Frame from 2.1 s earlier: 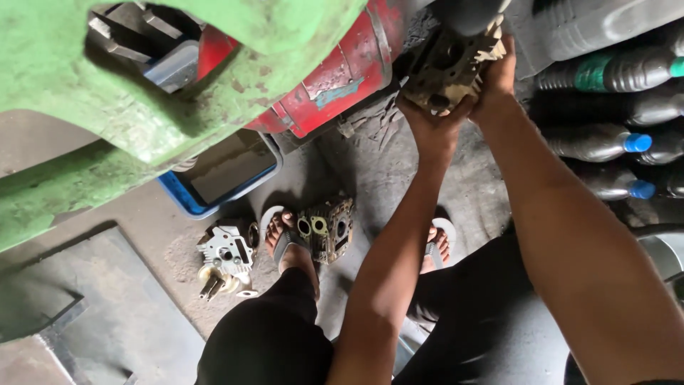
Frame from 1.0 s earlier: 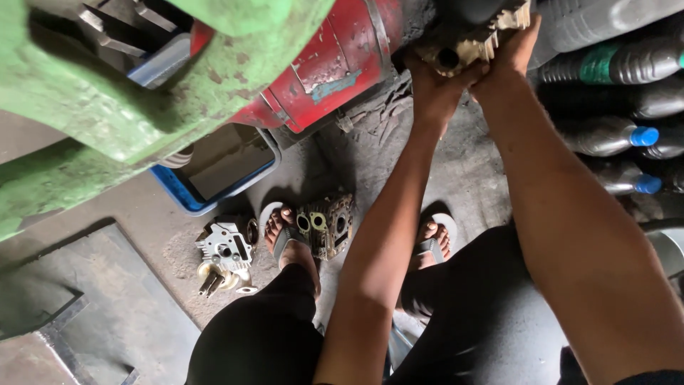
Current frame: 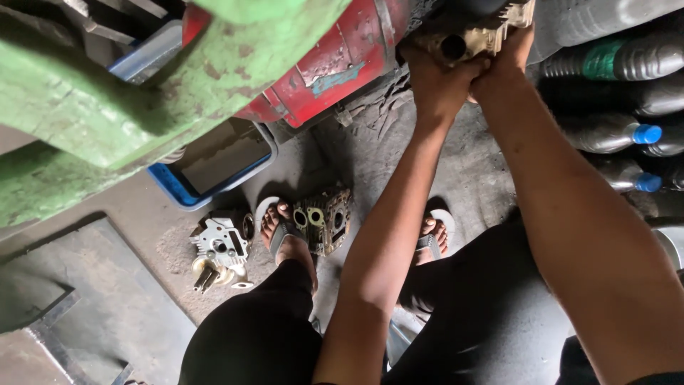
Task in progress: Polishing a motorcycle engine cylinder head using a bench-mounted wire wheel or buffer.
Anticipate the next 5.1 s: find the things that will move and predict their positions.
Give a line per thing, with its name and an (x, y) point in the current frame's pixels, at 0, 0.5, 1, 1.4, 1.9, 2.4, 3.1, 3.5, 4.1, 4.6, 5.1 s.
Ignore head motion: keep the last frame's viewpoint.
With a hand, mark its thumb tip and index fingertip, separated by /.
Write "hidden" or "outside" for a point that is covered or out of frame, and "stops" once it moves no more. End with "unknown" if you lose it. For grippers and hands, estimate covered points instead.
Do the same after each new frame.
silver cylinder head with intake pipe: (472, 27) (472, 28) (466, 44) (484, 30) (503, 24) (507, 19) (508, 17) (509, 18) (487, 30) (481, 41) (515, 29)
left hand: (482, 60)/(431, 31) (487, 62)/(443, 32) (481, 78)/(424, 49) (491, 67)/(455, 27) (498, 66)/(481, 22) (504, 62)/(498, 24) (507, 56)/(492, 16) (509, 57)/(494, 16) (497, 62)/(448, 29) (499, 78)/(435, 62) (515, 69)/(461, 27)
right hand: (521, 4)/(469, 1) (525, 9)/outside (523, 12)/(473, 5) (547, 17)/(492, 2) (561, 22)/(505, 13) (566, 24)/(511, 7) (574, 22)/(521, 6) (573, 23)/(516, 11) (555, 4)/outside (554, 3)/outside (582, 51)/(524, 40)

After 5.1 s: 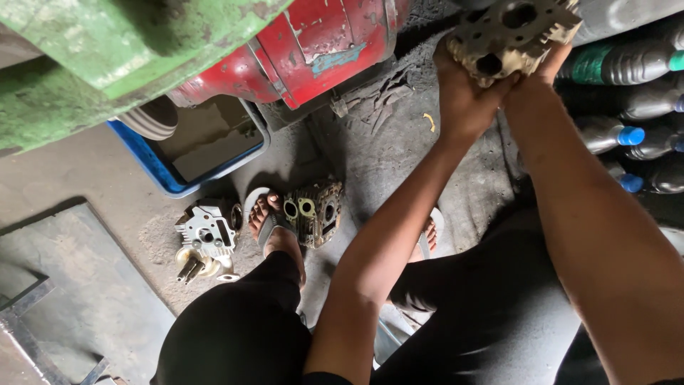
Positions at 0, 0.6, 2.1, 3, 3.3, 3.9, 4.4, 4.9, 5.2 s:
silver cylinder head with intake pipe: (513, 34) (517, 27) (514, 22) (507, 78) (480, 55) (457, 24) (478, 21) (474, 17) (465, 23)
left hand: (514, 74)/(462, 30) (515, 66)/(472, 8) (515, 52)/(507, 27) (498, 142)/(463, 44) (501, 98)/(452, 42) (505, 42)/(437, 12) (511, 40)/(463, 3) (522, 27)/outside (512, 36)/(451, 11)
right hand: (576, 58)/(521, 45) (562, 10)/(501, 5) (573, 18)/(508, 7) (557, 39)/(498, 40) (537, 29)/(485, 30) outside outside outside outside

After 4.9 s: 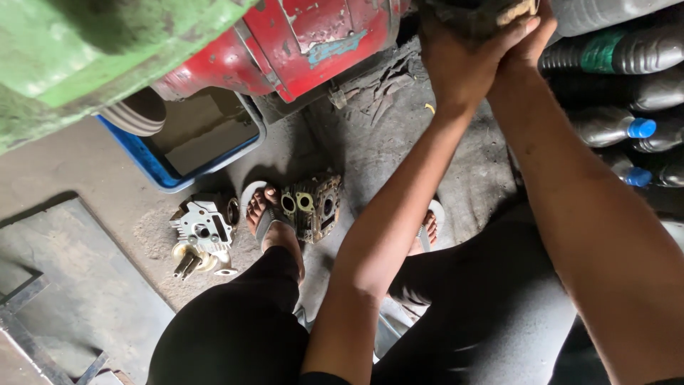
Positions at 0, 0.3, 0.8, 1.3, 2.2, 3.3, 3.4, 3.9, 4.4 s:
silver cylinder head with intake pipe: (478, 13) (468, 19) (479, 33) (523, 32) (469, 50) (478, 41) (484, 41) (509, 39) (468, 49)
left hand: (528, 24)/outside (518, 34)/(453, 7) (531, 59)/(462, 25) (557, 72)/(489, 22) (505, 78)/(474, 68) (512, 76)/(498, 65) (515, 77)/(502, 63) (525, 74)/(515, 53) (503, 87)/(491, 80)
right hand: outside outside outside (596, 2)/outside (546, 9)/(469, 19) outside outside (580, 4)/outside (542, 6)/outside

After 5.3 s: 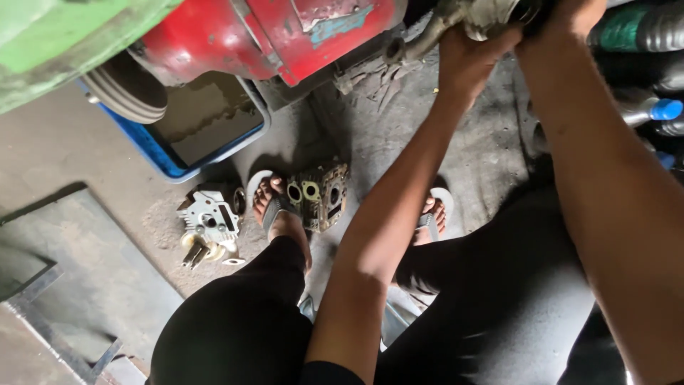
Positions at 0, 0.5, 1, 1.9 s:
silver cylinder head with intake pipe: (489, 13) (488, 22) (521, 55) (675, 231)
left hand: (517, 31)/(508, 22) (514, 40)/(501, 38) (532, 100)/(515, 91) (602, 319)/(562, 129)
right hand: outside (638, 74)/(562, 56) (640, 54)/(558, 32) outside/(640, 150)

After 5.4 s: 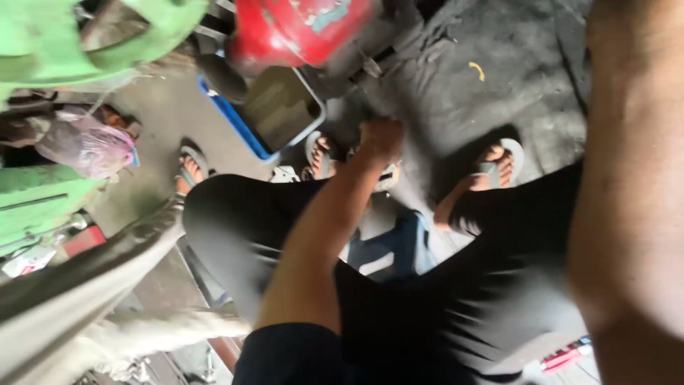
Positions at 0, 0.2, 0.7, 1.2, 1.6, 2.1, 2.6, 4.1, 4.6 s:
grimy brown finned cylinder head: (379, 171) (375, 162) (373, 150) (434, 60) outside outside outside outside outside
left hand: (396, 154)/(393, 135) (392, 156)/(385, 136) (389, 149)/(383, 125) (428, 94)/(411, 24) outside (495, 65)/outside (493, 72)/outside (483, 3)/outside (499, 8)/outside

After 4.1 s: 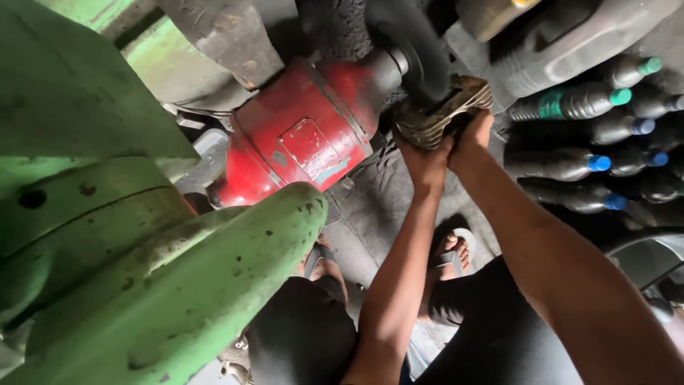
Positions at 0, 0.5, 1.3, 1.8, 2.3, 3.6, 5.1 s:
grimy brown finned cylinder head: (441, 110) (459, 108) (443, 113) (446, 114) (445, 114) (442, 121) (456, 97)
left hand: (451, 139)/(400, 114) (465, 142)/(417, 113) (454, 143)/(408, 122) (458, 142)/(406, 120) (462, 143)/(404, 124) (454, 156)/(396, 132) (449, 128)/(432, 97)
right hand: (481, 102)/(451, 98) (502, 102)/(475, 100) (485, 108)/(455, 108) (489, 107)/(458, 106) (490, 102)/(456, 104) (487, 102)/(451, 98) (499, 88)/(470, 77)

